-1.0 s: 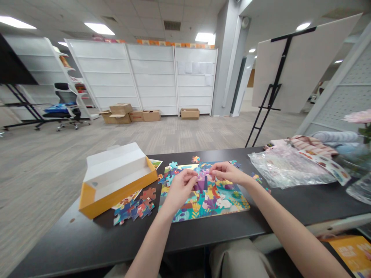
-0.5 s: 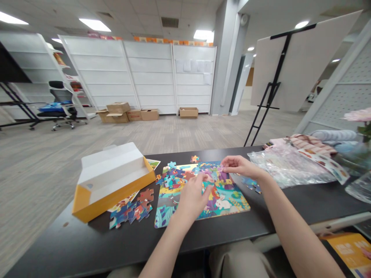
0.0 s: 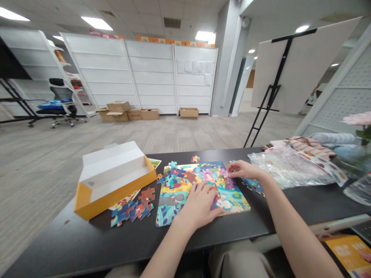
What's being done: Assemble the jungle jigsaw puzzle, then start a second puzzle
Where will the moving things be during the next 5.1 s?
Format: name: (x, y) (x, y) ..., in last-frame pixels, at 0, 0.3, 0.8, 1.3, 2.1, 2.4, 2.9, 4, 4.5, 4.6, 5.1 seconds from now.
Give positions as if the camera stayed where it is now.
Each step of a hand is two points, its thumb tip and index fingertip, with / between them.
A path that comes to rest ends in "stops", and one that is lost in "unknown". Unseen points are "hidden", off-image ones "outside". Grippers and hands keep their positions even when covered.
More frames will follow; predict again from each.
pink and purple puzzle piece: (227, 171) (226, 172) (221, 172) (222, 174) (226, 172) (226, 173) (230, 175) (228, 174) (226, 172) (225, 173) (217, 177)
bunch of multicolored puzzle pieces: (173, 179) (173, 179) (173, 179) (173, 179) (173, 179) (173, 179) (173, 179) (173, 179) (173, 179) (171, 177) (166, 184)
left hand: (225, 211)/(219, 198) (224, 212)/(218, 198) (224, 211)/(219, 198) (223, 210)/(219, 199) (223, 211)/(220, 199) (223, 211)/(219, 199) (223, 209)/(219, 199) (221, 206)/(216, 195) (214, 200)/(211, 188) (190, 185)/(189, 178) (172, 188)/(168, 179)
right hand: (228, 176)/(228, 174) (226, 178)/(226, 175) (221, 177)/(220, 174) (219, 179)/(219, 176) (225, 178)/(226, 175) (226, 177)/(226, 176) (231, 182)/(225, 177) (225, 179)/(229, 181) (225, 176)/(228, 178) (226, 173)/(226, 173) (224, 167)/(224, 169)

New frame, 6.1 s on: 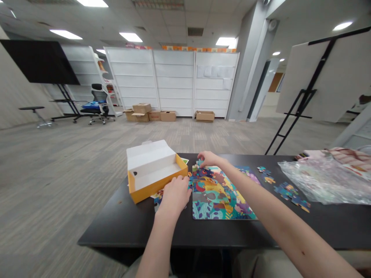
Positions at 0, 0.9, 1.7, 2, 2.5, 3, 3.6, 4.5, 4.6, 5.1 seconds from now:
light blue puzzle piece: (199, 163) (240, 190) (240, 179) (237, 180) (236, 180) (237, 180) (236, 179) (231, 177) stops
left hand: (190, 189)/(189, 184) (230, 199)/(230, 200) (245, 209)/(245, 205) stops
right hand: (201, 168)/(198, 160) (245, 196)/(240, 192) (241, 183)/(242, 183) (238, 185)/(240, 180) (236, 187)/(237, 179) (240, 185)/(239, 182) (242, 185)/(237, 182) (230, 182)/(234, 177) (231, 181)/(234, 177) (232, 179)/(235, 175)

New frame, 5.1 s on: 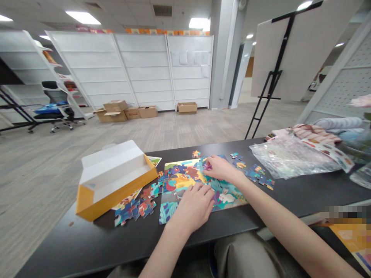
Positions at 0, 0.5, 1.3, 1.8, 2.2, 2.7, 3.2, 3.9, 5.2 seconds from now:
pink and purple puzzle piece: hidden hidden (218, 168) (212, 169) (212, 166) (216, 159) (221, 165) (225, 164) (219, 164)
left hand: (214, 202)/(215, 196) (215, 201)/(216, 194) (216, 204)/(217, 194) (216, 204)/(216, 194) (216, 204)/(216, 195) (216, 204)/(216, 195) (216, 204)/(217, 195) (232, 203)/(224, 186) (235, 199)/(221, 181)
right hand: (205, 171)/(208, 166) (207, 170)/(211, 167) (217, 166)/(221, 172) (211, 166)/(213, 171) (209, 169)/(212, 167) (215, 160)/(218, 157) (219, 171)/(221, 165) (224, 167)/(225, 167) (221, 167)/(216, 164)

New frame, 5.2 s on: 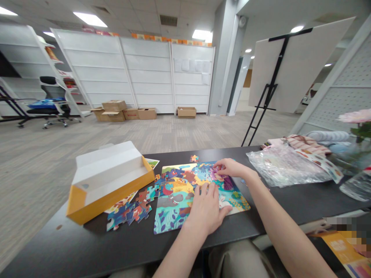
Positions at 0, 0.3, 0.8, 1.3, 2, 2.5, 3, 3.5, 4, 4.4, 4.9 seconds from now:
left hand: (232, 205)/(219, 187) (233, 206)/(220, 186) (232, 207)/(220, 186) (232, 206)/(219, 186) (232, 206)/(219, 186) (232, 206)/(220, 187) (232, 206)/(220, 186) (232, 207)/(220, 187) (236, 212)/(221, 187) (236, 214)/(221, 187) (223, 185)/(218, 175)
right hand: (218, 173)/(214, 169) (218, 173)/(214, 171) (217, 173)/(213, 169) (217, 173)/(214, 172) (216, 174)/(212, 169) (216, 173)/(214, 170) (217, 175)/(215, 172) (220, 181)/(214, 170) (222, 184)/(214, 168) (218, 178)/(214, 169) (219, 174)/(215, 171)

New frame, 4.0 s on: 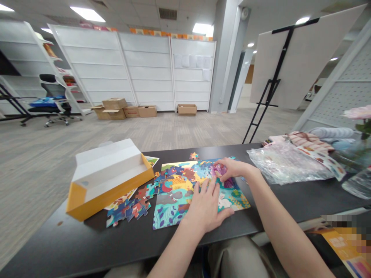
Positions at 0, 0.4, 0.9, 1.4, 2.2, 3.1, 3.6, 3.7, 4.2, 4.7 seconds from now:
left hand: (235, 210)/(221, 185) (235, 212)/(221, 184) (223, 182)/(217, 173) (221, 181)/(218, 175) (221, 182)/(217, 177) (219, 181)/(216, 180) (171, 173)/(170, 167) (171, 176)/(168, 168) (177, 175)/(174, 164) (186, 194)/(189, 183)
right hand: (222, 182)/(214, 166) (218, 175)/(214, 167) (219, 171)/(215, 168) (220, 167)/(216, 166) (216, 163)/(213, 159) (220, 180)/(220, 176) (214, 173)/(220, 175) (214, 170)/(219, 172) (197, 173)/(198, 172) (195, 177)/(195, 175)

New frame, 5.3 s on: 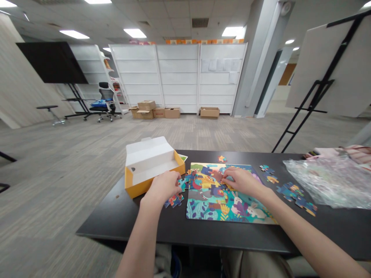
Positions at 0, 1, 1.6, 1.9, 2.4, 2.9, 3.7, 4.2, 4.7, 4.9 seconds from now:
red and blue puzzle piece: hidden hidden hidden (191, 177) (193, 176) (191, 182) (192, 191) (191, 193) stops
left hand: (178, 189)/(180, 181) (200, 185)/(197, 175) (193, 191)/(195, 180) (188, 187)/(192, 179) (187, 183)/(195, 170) (185, 189)/(188, 187) (189, 200)/(189, 192) (172, 182)/(173, 183) (169, 181)/(169, 183) (176, 188)/(176, 183)
right hand: (223, 179)/(224, 182) (223, 173)/(226, 177) (225, 180)/(226, 184) (217, 180)/(218, 183) (201, 189)/(198, 183) (202, 183)/(202, 183) (196, 197)/(197, 190) (194, 225)/(191, 199) stops

